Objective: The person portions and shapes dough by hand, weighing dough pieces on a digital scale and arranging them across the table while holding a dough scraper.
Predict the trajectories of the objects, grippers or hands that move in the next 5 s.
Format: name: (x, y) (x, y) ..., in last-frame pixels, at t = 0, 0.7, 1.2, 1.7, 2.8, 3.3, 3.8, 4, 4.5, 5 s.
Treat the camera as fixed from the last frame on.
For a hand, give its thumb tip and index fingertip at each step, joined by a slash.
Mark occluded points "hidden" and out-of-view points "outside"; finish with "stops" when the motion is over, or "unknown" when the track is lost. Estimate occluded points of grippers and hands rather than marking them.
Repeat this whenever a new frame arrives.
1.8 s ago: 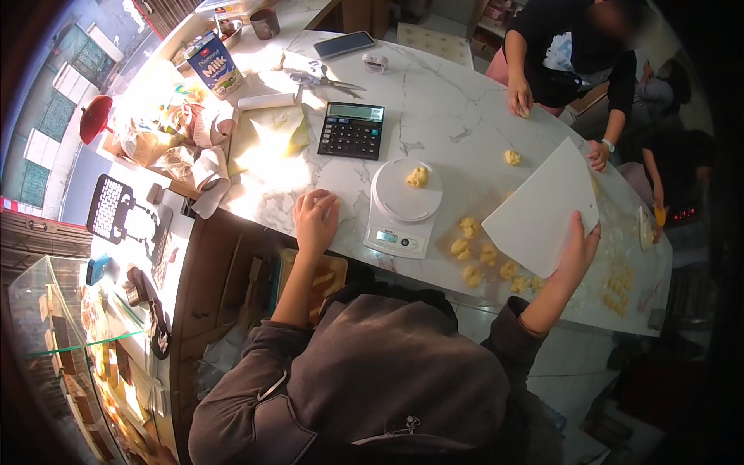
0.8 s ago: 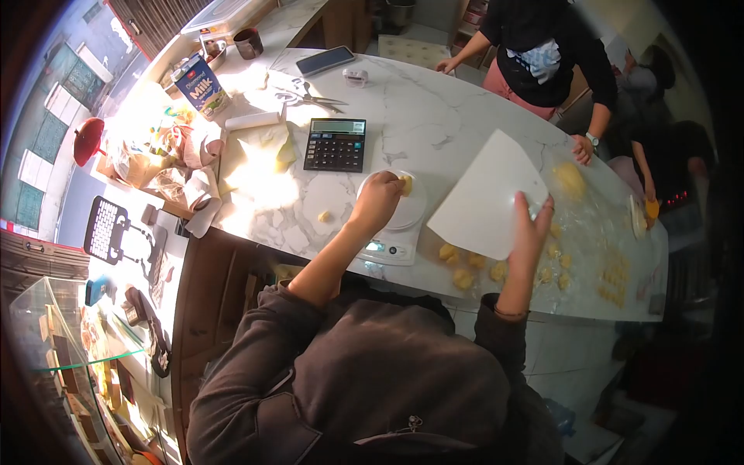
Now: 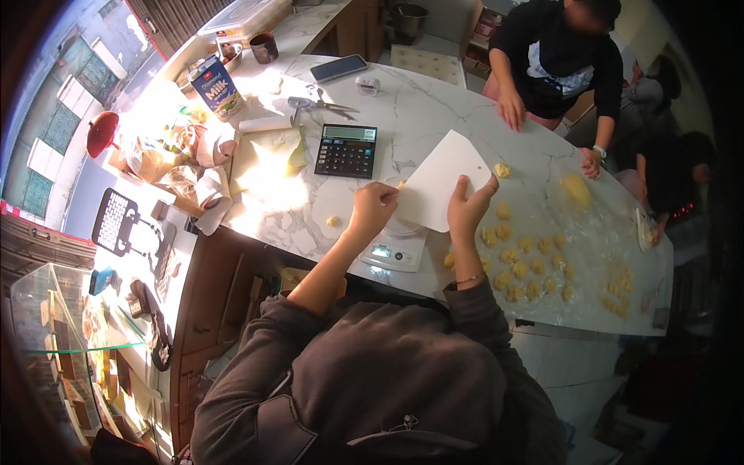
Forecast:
white plastic dough scraper: (444, 183) (497, 199) (516, 224) (522, 231) (528, 352) (578, 313) (556, 322) (553, 310) (595, 285) (564, 312)
small yellow dough piece: (402, 185) (409, 192) (409, 192) (409, 192) (424, 223) (483, 290) (449, 333) (464, 338) (474, 277) (479, 218)
left hand: (394, 199)/(394, 192) (336, 224)/(337, 219) (336, 223)/(336, 218) (337, 226)/(331, 207) (433, 228)/(435, 212) (487, 299)/(483, 287) (458, 330)/(454, 323) (472, 336)/(469, 327) (484, 225)/(487, 209) (456, 212)/(450, 193)
right hand: (465, 177)/(492, 171) (532, 196)/(547, 190) (547, 224)/(562, 220) (553, 233)/(568, 229) (537, 328)/(515, 319) (557, 282)/(544, 286) (542, 315)/(521, 318) (539, 296)/(515, 298) (577, 256)/(559, 245) (553, 287)/(530, 281)

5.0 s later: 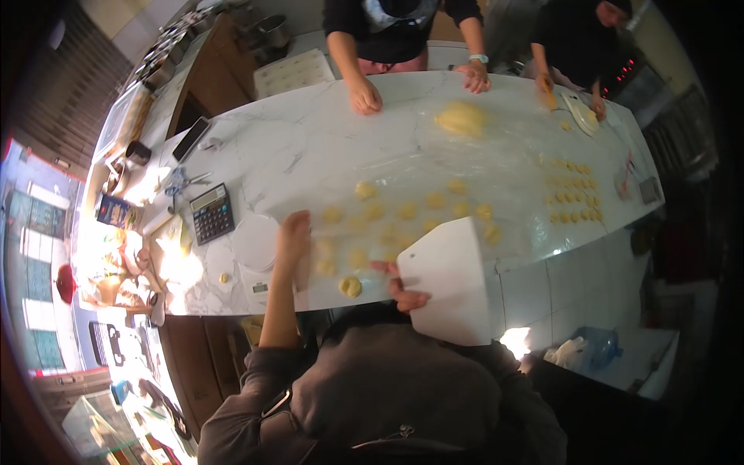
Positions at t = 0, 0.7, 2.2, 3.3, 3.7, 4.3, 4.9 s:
white plastic dough scraper: (446, 282) (506, 320) (608, 203) (555, 129) (487, 88) (466, 108) (473, 116)
clear plastic sheet: (453, 203) (453, 203) (490, 175) (465, 187) stops
left hand: (307, 221)/(298, 206) (343, 217)/(329, 197) (483, 71)/(476, 77) (478, 127)/(437, 106) (481, 135)/(439, 111) (479, 133)/(441, 108) (477, 142)/(450, 120)
right hand: (413, 262)/(381, 267) (491, 297)/(466, 298) (618, 177)/(609, 174) (564, 108)/(559, 103) (484, 74)/(481, 55) (461, 98)/(448, 74) (464, 95)/(457, 87)

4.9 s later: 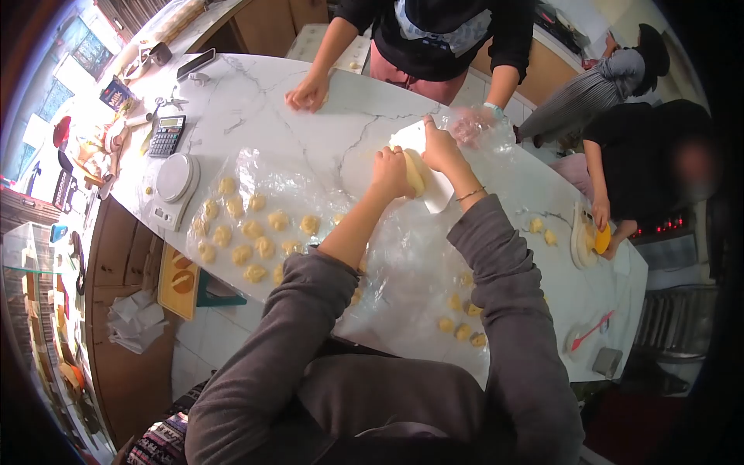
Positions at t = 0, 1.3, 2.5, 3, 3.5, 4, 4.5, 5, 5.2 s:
white plastic dough scraper: (423, 165) (404, 147) (202, 230) (119, 194) (123, 203) (121, 173) (140, 177) (159, 190) (161, 190)
large yellow dough lump: (410, 172) (213, 387) (152, 189) (149, 196) (152, 199) (161, 194) stops
small yellow dough piece: hidden hidden hidden hidden hidden (116, 200) (163, 175) stops
left hand: (411, 196)/(398, 157) (208, 410)/(200, 379) (145, 205)/(129, 179) (126, 204)/(124, 189) (129, 207)/(126, 190) (111, 203)/(111, 195) (156, 187)/(153, 164) (129, 200)/(131, 186) (129, 199)/(129, 187)
right hand: (423, 137)/(426, 124) (405, 119)/(403, 116) (191, 210)/(221, 187) (117, 187)/(118, 164) (119, 190)/(122, 169) (119, 163)/(126, 142) (130, 167)/(146, 139) (146, 186)/(169, 156) unknown

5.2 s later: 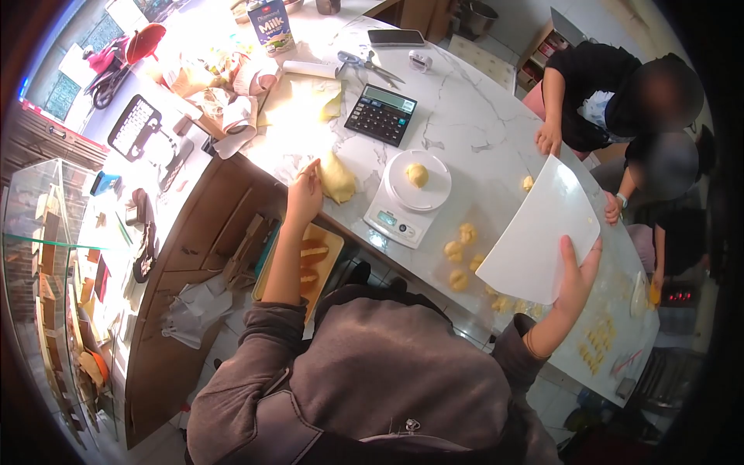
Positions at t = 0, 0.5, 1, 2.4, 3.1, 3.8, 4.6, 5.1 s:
white plastic dough scraper: (543, 235) (541, 234) (540, 232) (445, 173) (499, 183) (538, 227) (541, 230) (565, 279)
left hand: (315, 180)/(317, 161) (312, 179)/(314, 162) (330, 163)/(338, 150) (409, 172)/(408, 166) (338, 180)/(338, 171) (330, 194)/(328, 176) (337, 188)/(337, 166) (424, 179)/(426, 165)

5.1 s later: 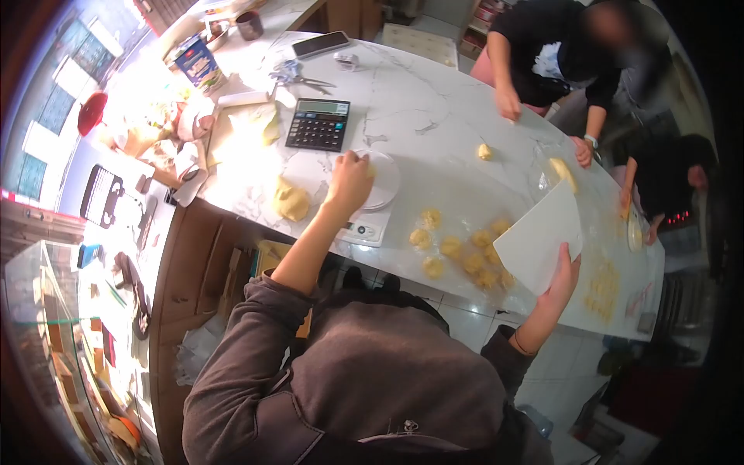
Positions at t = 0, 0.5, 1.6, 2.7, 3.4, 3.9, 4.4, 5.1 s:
white plastic dough scraper: (541, 238) (555, 275) (552, 272) (273, 208) (254, 203) (274, 130) (433, 134) (484, 184)
large yellow dough lump: (291, 200) (291, 200) (291, 200) (270, 214) (267, 215) (272, 203) (272, 203) (279, 197)
small yellow dough piece: (369, 172) hidden (445, 187) stops
small yellow dough piece: hidden hidden hidden hidden hidden (242, 200) (291, 190) (364, 178)
left hand: (370, 177)/(368, 162) (422, 208)/(424, 205) (441, 154)/(447, 136) (262, 217)/(252, 201) (271, 222)/(255, 204) (249, 198)/(238, 192) (372, 190)/(371, 173) (300, 195)/(297, 193)
right hand: (566, 242)/(570, 233) (575, 284)/(577, 273) (572, 279)/(575, 270) (272, 199)/(265, 165) (240, 197)/(233, 167) (276, 116)/(291, 81) (457, 120)/(478, 91) unknown

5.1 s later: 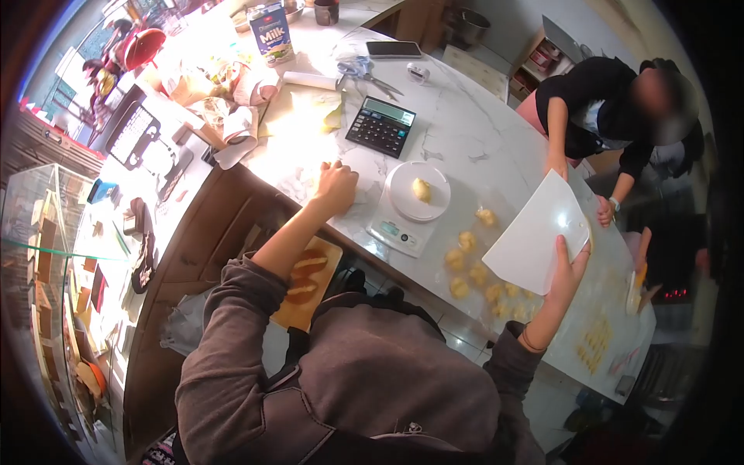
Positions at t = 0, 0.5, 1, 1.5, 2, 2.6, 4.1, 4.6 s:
white plastic dough scraper: (531, 223) (543, 253) (545, 265) (542, 264) (536, 267) (537, 264) (516, 260) hidden
large yellow dough lump: (334, 186) (332, 189) (336, 185) (338, 161) (346, 176) (347, 184) stops
left hand: (352, 189)/(348, 187) (421, 185)/(425, 182) (353, 206)/(332, 165) (346, 163)/(332, 153) (361, 190)/(333, 157) (350, 184)/(350, 165) (338, 155)/(333, 143) (417, 193)/(421, 191)

